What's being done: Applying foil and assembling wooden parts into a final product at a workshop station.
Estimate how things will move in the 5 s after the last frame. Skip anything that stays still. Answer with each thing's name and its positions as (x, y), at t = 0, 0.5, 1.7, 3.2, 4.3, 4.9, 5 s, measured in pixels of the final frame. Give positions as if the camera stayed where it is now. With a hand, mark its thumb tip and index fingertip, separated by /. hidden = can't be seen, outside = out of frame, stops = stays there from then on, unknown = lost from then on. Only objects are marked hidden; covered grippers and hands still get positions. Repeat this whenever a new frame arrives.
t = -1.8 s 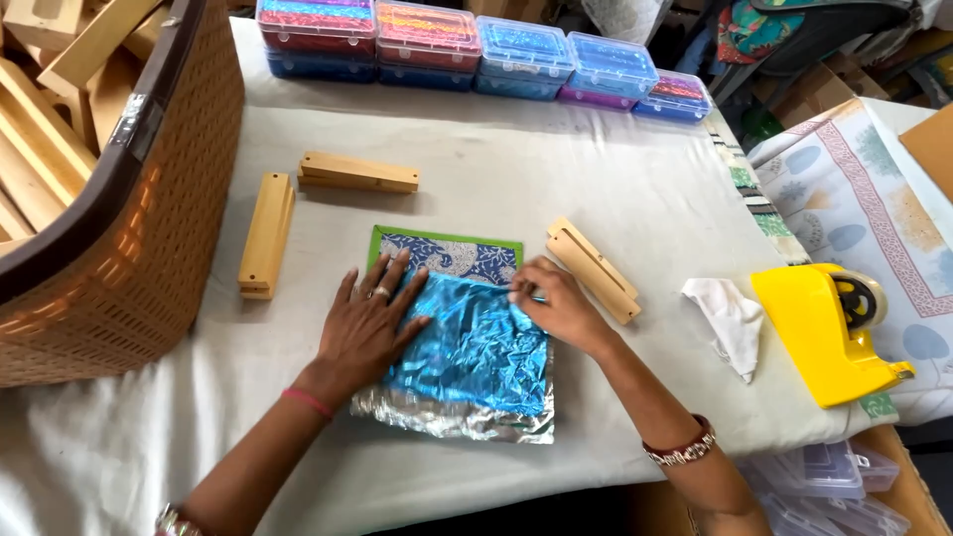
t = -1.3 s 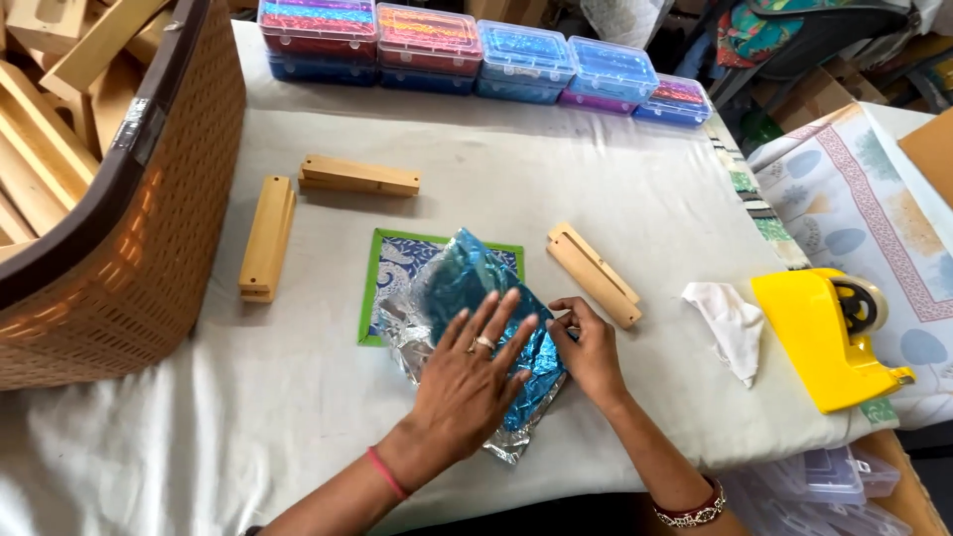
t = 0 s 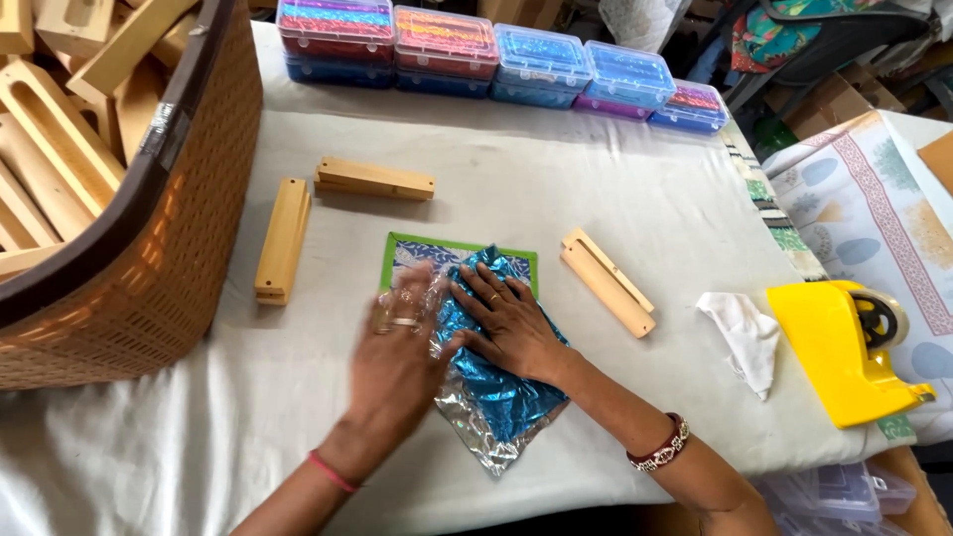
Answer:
left hand: (457, 339)/(422, 276) (502, 279)/(501, 255) (514, 302)/(510, 255) (513, 304)/(509, 255) (431, 342)/(376, 295) (396, 322)/(389, 315) (407, 315)/(388, 307)
right hand: (458, 336)/(452, 283) (458, 339)/(459, 314) (597, 373)/(593, 357) (531, 302)/(532, 278) (485, 285)/(502, 270) (452, 308)/(473, 270) (452, 310)/(473, 271)

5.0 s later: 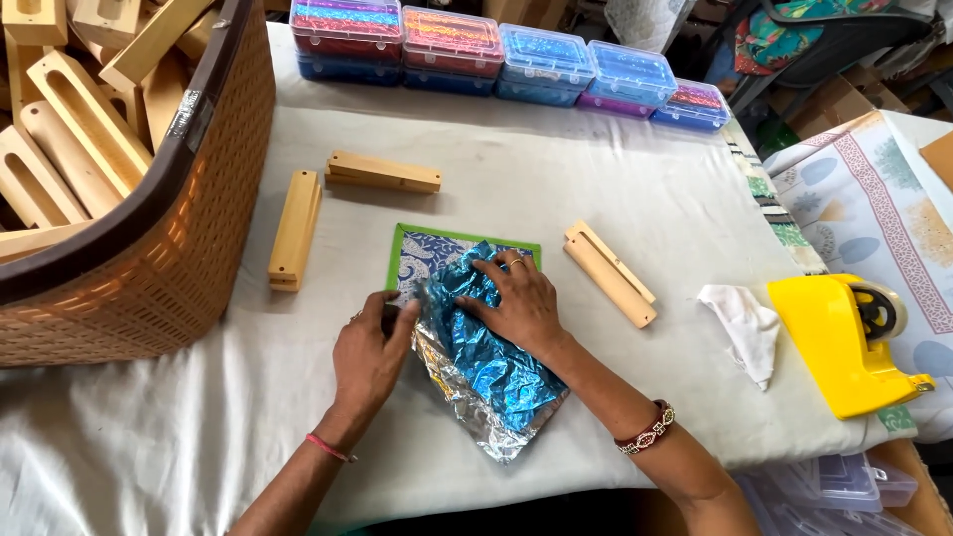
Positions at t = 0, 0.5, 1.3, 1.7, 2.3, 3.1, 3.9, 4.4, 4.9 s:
blue and silver foil sheet: (485, 351) (486, 346) (463, 319) stops
left hand: (414, 307)/(395, 300) (422, 301)/(403, 249) (412, 242)/(402, 213) (399, 231)/(381, 198) (448, 275)/(449, 239) (455, 297)/(443, 245) (444, 281)/(469, 249) (417, 306)/(412, 307) (422, 311)/(415, 314)
right hand: (458, 302)/(479, 264) (471, 294)/(486, 260) (456, 296)/(454, 259) (448, 306)/(439, 267) (452, 311)/(449, 275) (490, 366)/(474, 335) (451, 319)/(451, 265) stops

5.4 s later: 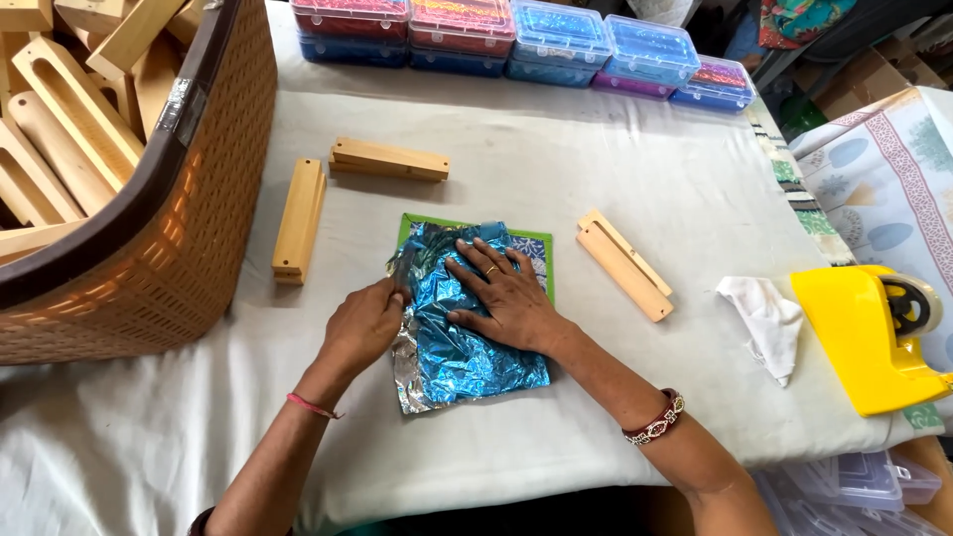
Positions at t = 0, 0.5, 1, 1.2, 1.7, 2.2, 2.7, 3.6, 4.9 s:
rounded slotted wooden block: (624, 265) (624, 265) (624, 265) (624, 265) (624, 265) (624, 265) (624, 265) (618, 245) (626, 232)
left hand: (398, 295)/(399, 304) (415, 315)/(406, 321) (418, 322)/(435, 304) (467, 318)/(462, 276) (430, 281)/(410, 255) (467, 302)/(450, 260) (440, 288)/(421, 242) (445, 286)/(435, 240) (443, 284)/(432, 241)
right hand: (448, 319)/(449, 262) (448, 320)/(445, 263) (449, 320)/(446, 266) (455, 317)/(446, 266) (444, 317)/(442, 261) (459, 311)/(449, 264) (466, 317)/(460, 261) (602, 250)/(613, 221) (597, 247)/(610, 231)

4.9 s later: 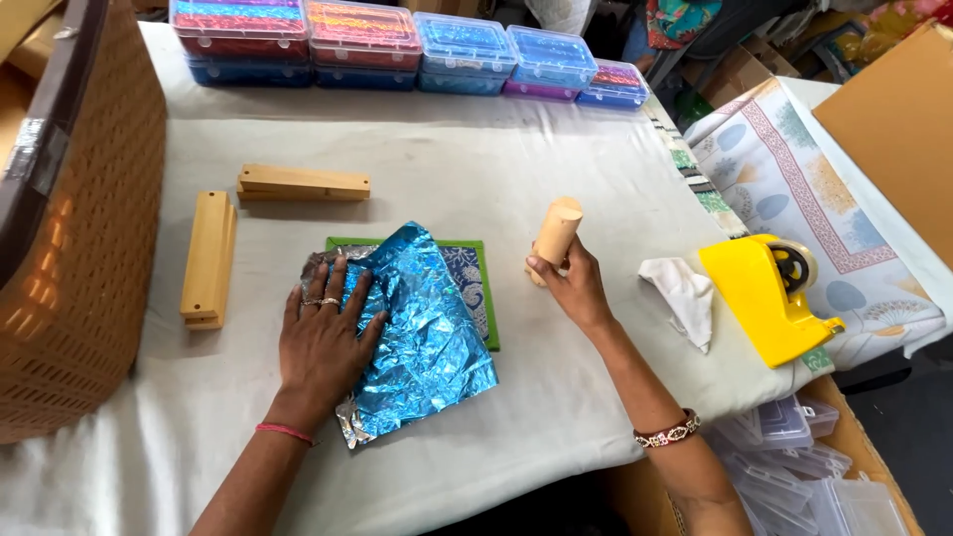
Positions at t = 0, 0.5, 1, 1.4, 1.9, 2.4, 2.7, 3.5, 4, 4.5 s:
rounded slotted wooden block: (554, 241) (556, 248) (540, 239) (409, 273) (390, 275) (385, 283) (380, 281) (381, 287) (380, 291) (390, 288)
left hand: (381, 314)/(365, 270) (382, 314)/(366, 268) (382, 313)/(364, 268) (379, 316)/(362, 273) (377, 323)/(310, 256) (366, 325)/(303, 255) (365, 324)/(308, 256) (372, 332)/(296, 260) (345, 299)/(301, 254) (341, 301)/(299, 253)
right hand: (530, 257)/(541, 240) (521, 255)/(534, 253) (511, 251)/(534, 252) (410, 318)/(416, 267) (399, 299)/(399, 261) (394, 301)/(391, 264) (387, 296)/(389, 265) (388, 307)/(382, 271) (387, 313)/(376, 276) (442, 306)/(430, 264)

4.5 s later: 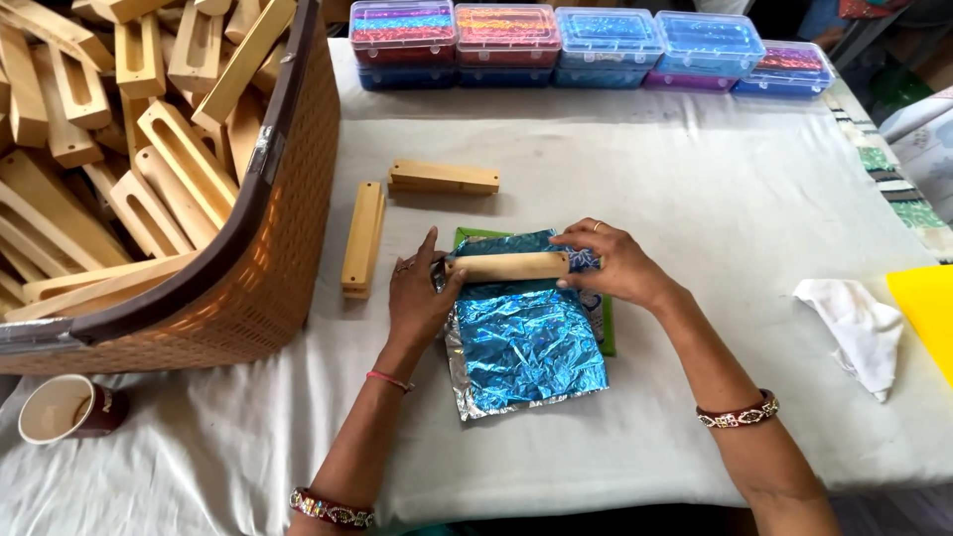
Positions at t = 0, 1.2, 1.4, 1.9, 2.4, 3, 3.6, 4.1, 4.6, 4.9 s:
left hand: (465, 273)/(432, 227) (473, 280)/(447, 232) (472, 283)/(450, 237) (473, 288)/(465, 266) (469, 289)/(464, 265) (483, 296)/(500, 275) (486, 304)/(499, 278) (487, 294)/(482, 257) (472, 289)/(471, 257) (447, 291)/(448, 239)
right hand: (559, 288)/(550, 245) (549, 271)/(553, 216) (551, 275)/(556, 212) (554, 283)/(555, 239) (554, 281)/(560, 259) (557, 286)/(561, 271) (551, 291)/(543, 257) (551, 289)/(549, 256) (549, 279)/(546, 251) (549, 283)/(550, 258)

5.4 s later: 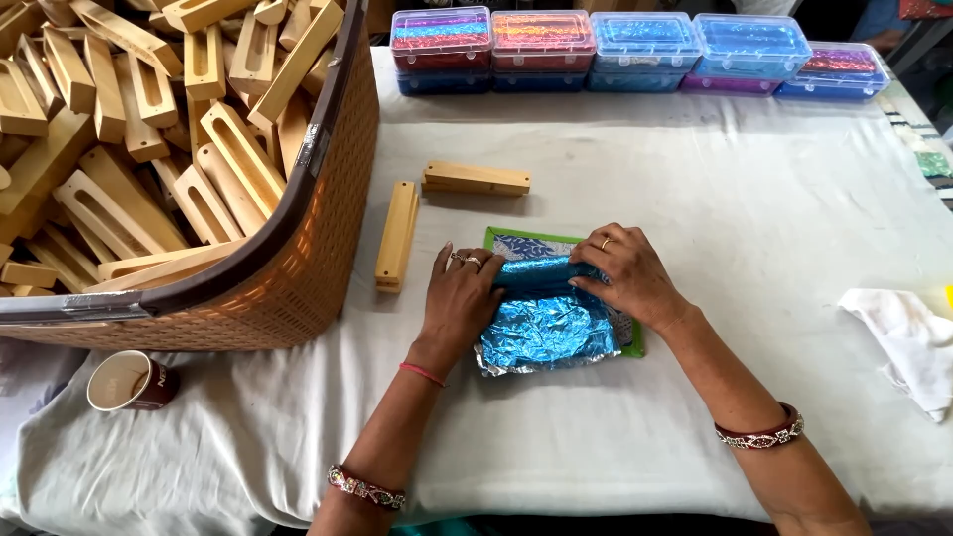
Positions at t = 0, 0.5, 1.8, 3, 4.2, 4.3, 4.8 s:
left hand: (500, 290)/(501, 258) (511, 292)/(502, 250) (504, 291)/(511, 262) (493, 277)/(493, 257) (464, 281)/(478, 247) (490, 282)/(492, 257) (498, 313)/(492, 288)
right hand: (572, 290)/(573, 265) (571, 289)/(572, 267) (559, 299)/(559, 271) (565, 300)/(565, 273) (560, 306)/(565, 279) (563, 307)/(568, 280) (559, 315)/(561, 284)

